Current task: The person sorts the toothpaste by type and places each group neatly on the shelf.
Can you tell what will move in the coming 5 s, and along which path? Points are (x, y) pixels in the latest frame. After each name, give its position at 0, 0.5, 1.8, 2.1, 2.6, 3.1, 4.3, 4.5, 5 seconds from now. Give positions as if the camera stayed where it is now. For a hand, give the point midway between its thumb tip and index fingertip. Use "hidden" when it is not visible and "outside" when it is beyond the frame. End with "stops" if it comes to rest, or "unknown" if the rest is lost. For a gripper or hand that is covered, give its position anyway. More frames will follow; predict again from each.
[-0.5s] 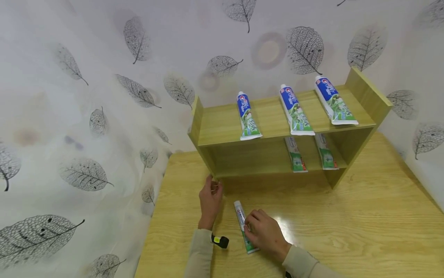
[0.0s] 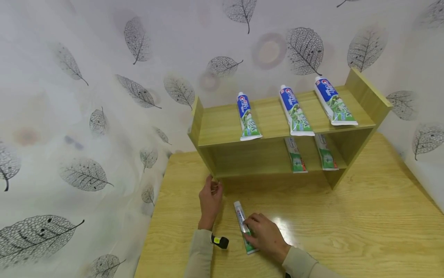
green and white toothpaste tube: (243, 227) (243, 224) (245, 224) (246, 219) (249, 208) (256, 188) (261, 157) stops
right hand: (244, 232) (244, 235) (248, 234) (250, 229) (252, 218) (259, 199) (259, 164) (259, 162) (255, 160)

